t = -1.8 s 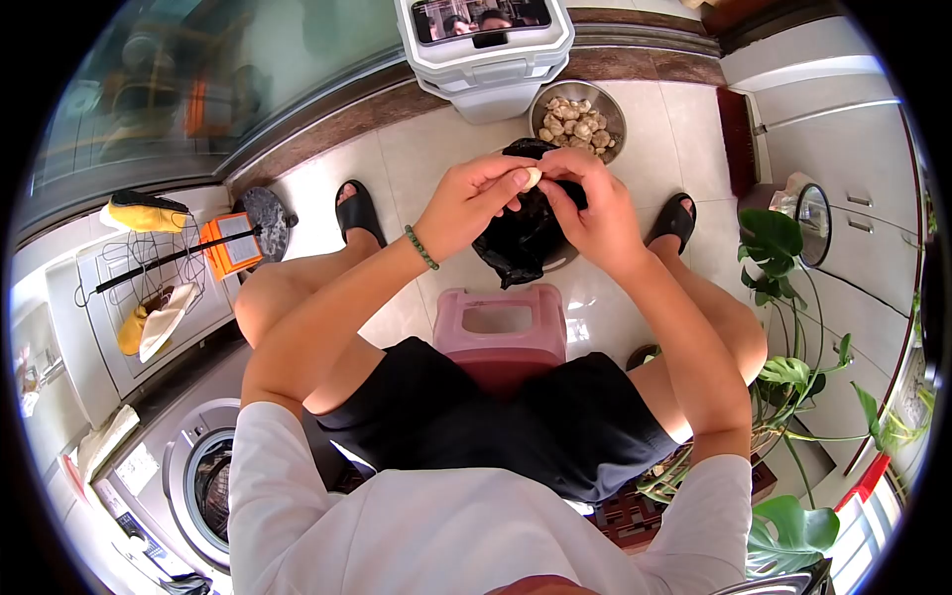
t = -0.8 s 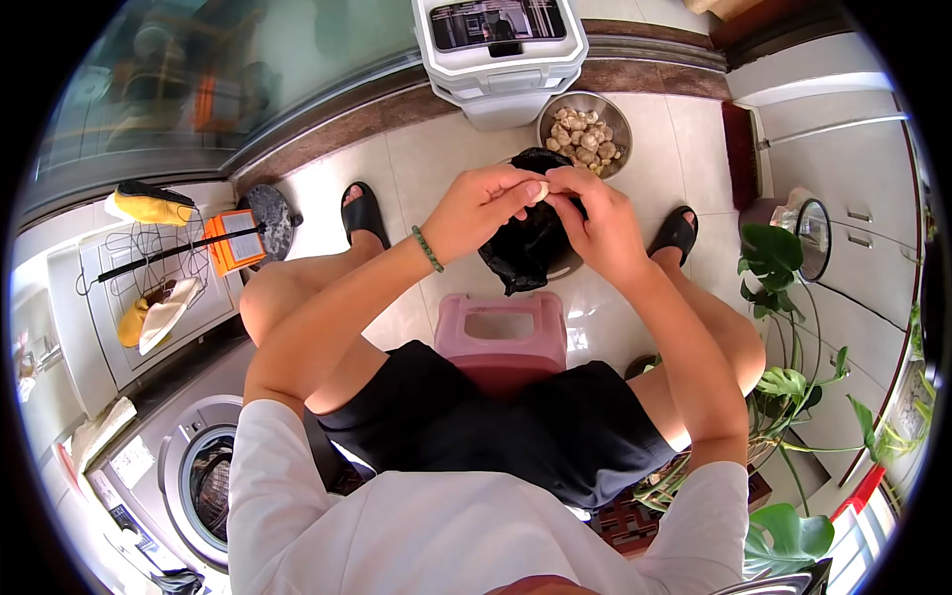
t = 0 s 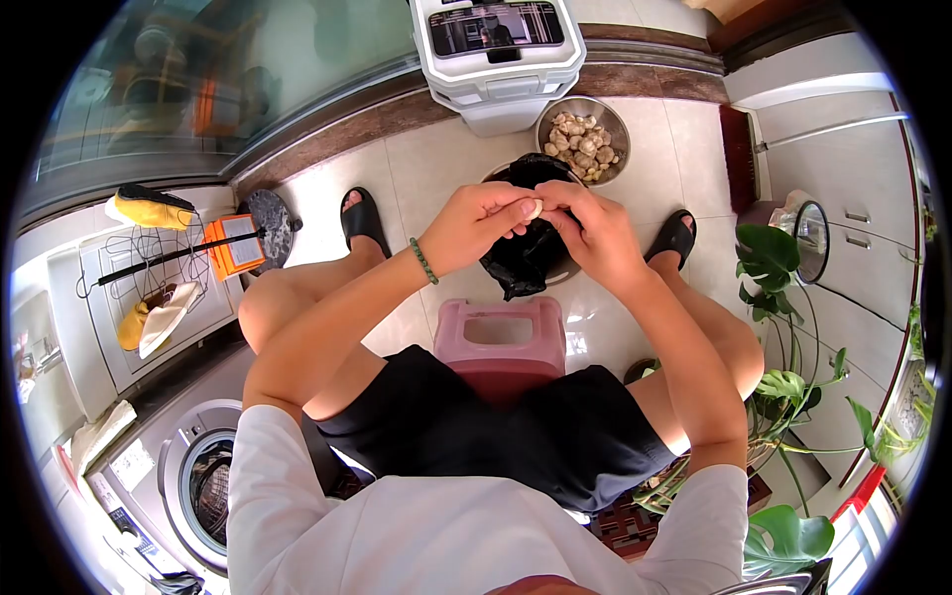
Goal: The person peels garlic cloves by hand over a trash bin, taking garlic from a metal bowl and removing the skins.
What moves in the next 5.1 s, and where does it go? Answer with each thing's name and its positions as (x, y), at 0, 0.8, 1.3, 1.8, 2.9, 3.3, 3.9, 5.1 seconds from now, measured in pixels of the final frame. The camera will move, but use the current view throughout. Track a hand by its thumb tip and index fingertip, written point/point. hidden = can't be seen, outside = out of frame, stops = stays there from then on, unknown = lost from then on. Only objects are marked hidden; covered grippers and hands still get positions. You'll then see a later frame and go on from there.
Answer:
right hand: (550, 213)/(543, 189) (554, 205)/(555, 184) (555, 209)/(546, 180) (555, 213)/(543, 177) (557, 205)/(566, 169) (559, 209)/(555, 175) stops

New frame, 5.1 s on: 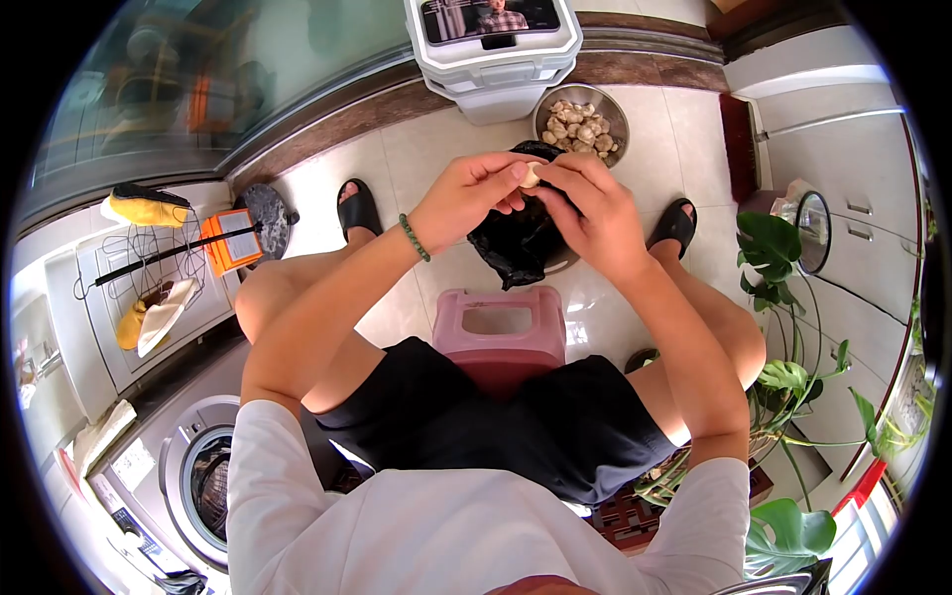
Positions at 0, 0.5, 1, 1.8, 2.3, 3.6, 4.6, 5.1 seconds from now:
pale garlic clove: (530, 176) (530, 172) (529, 171) (535, 188) (537, 187) (529, 199) (529, 200) (532, 191)
left hand: (522, 167)/(542, 168) (522, 167)/(542, 167) (517, 160)/(548, 161) (532, 188)/(542, 180) (532, 188)/(544, 181) (523, 182)/(536, 188) (522, 181)/(536, 191) (519, 174)/(535, 192)
right hand: (552, 186)/(545, 165) (554, 185)/(553, 180) (553, 201)/(556, 186) (548, 198)/(556, 168) (552, 198)/(559, 170) (559, 208)/(529, 182) (557, 208)/(529, 181) (548, 202)/(542, 179)

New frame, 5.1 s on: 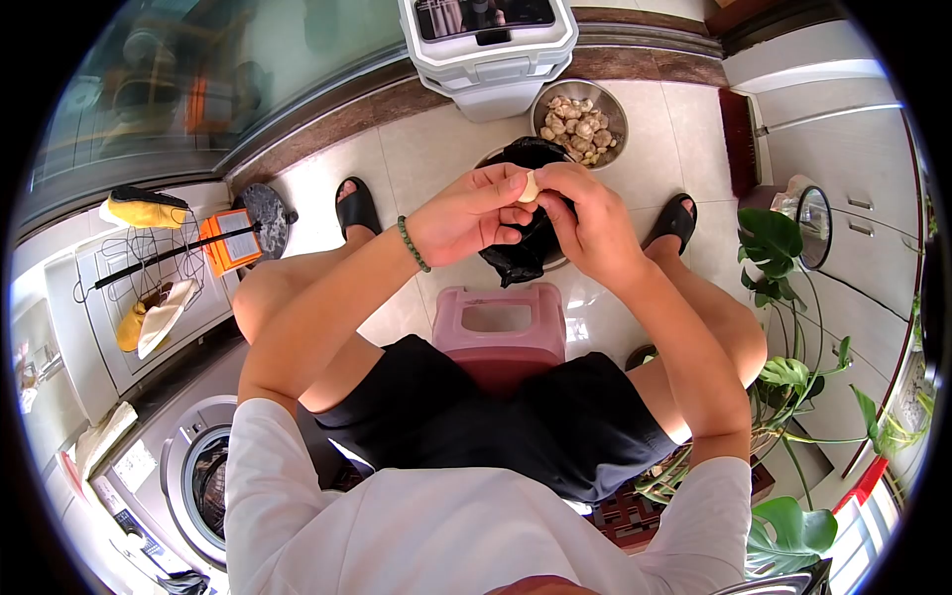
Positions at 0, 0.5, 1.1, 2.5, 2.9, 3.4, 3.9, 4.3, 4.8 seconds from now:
left hand: (514, 171)/(531, 188) (515, 172)/(532, 187) (519, 175)/(532, 189) (518, 178)/(538, 178) (521, 189)/(534, 168) (525, 199)/(535, 176) (527, 200)/(535, 174) (527, 200)/(535, 174) (524, 193)/(539, 166)
right hand: (544, 198)/(538, 175) (544, 202)/(531, 177) (544, 201)/(534, 173) (551, 198)/(538, 178) (549, 192)/(555, 178) (554, 188)/(556, 182) (553, 187)/(556, 179) (562, 177)/(566, 176) (549, 190)/(555, 178)

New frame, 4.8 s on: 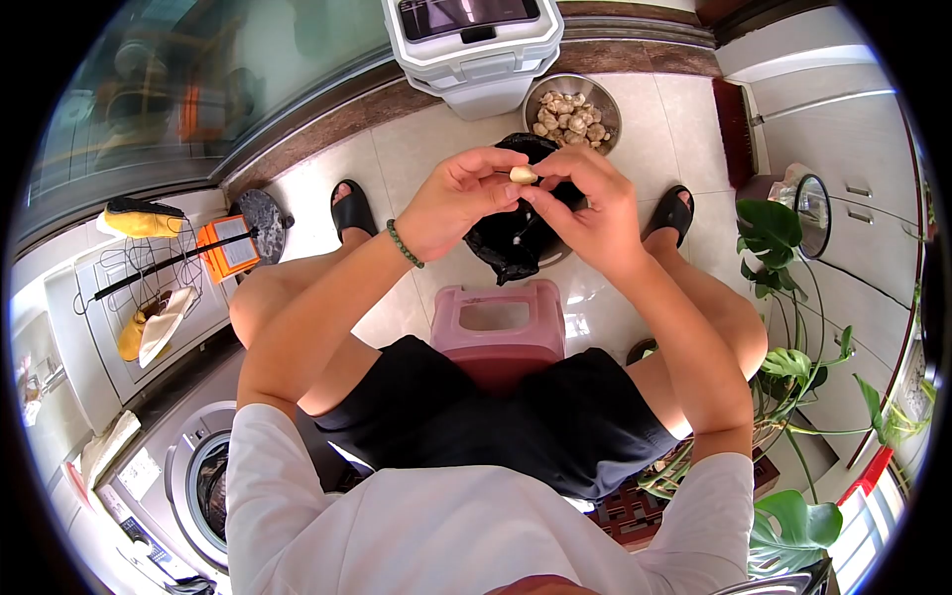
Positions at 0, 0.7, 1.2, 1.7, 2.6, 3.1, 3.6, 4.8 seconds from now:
left hand: (512, 190)/(526, 162) (514, 193)/(529, 168) (514, 189)/(529, 167) (506, 176)/(527, 154) (518, 203)/(518, 183) (514, 202)/(518, 182) (514, 189)/(521, 169) (518, 191)/(535, 170)
right hand: (537, 186)/(541, 173) (539, 185)/(543, 175) (546, 175)/(549, 170) (535, 189)/(540, 172) (534, 191)/(549, 160) (541, 182)/(553, 147) (542, 180)/(543, 175) (539, 182)/(544, 185)

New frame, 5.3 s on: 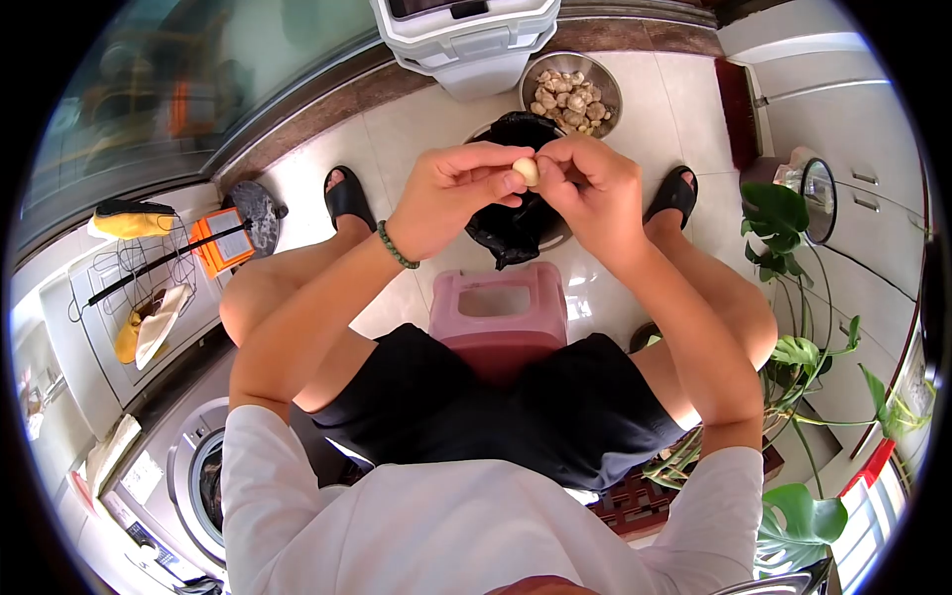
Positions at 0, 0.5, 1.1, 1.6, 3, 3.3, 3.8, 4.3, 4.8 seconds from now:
pale garlic clove: (525, 171) (522, 173) (530, 185) (526, 179) (517, 188) (513, 189) (503, 173) stops
left hand: (514, 179)/(530, 154) (506, 178)/(529, 153) (500, 196)/(522, 172) (505, 190)/(526, 165) (495, 186)/(514, 169) (499, 189)/(517, 175) (491, 194)/(505, 172) (497, 199)/(506, 159) (502, 207)/(507, 165)
right hand: (539, 168)/(543, 161) (540, 163)/(536, 168) (549, 198)/(578, 162) (549, 191)/(573, 169) (530, 208)/(534, 166) (524, 212)/(524, 171) (524, 194)/(525, 175) (528, 188)/(527, 172) (536, 176)/(535, 173)

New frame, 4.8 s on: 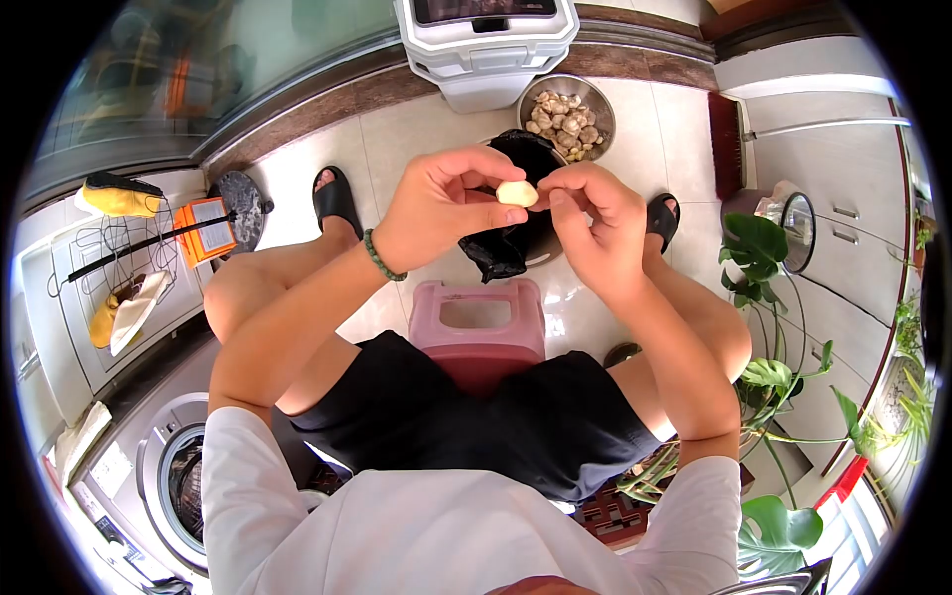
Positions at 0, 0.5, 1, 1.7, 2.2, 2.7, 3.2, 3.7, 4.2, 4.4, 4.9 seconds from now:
left hand: (512, 221)/(521, 182) (512, 220)/(523, 190) (510, 225)/(523, 187) (510, 219)/(525, 180) (507, 216)/(523, 177) (508, 215)/(525, 180) (508, 215)/(525, 181) (512, 222)/(528, 187) (506, 190)/(522, 157) (512, 192)/(528, 161) (514, 188)/(537, 171)

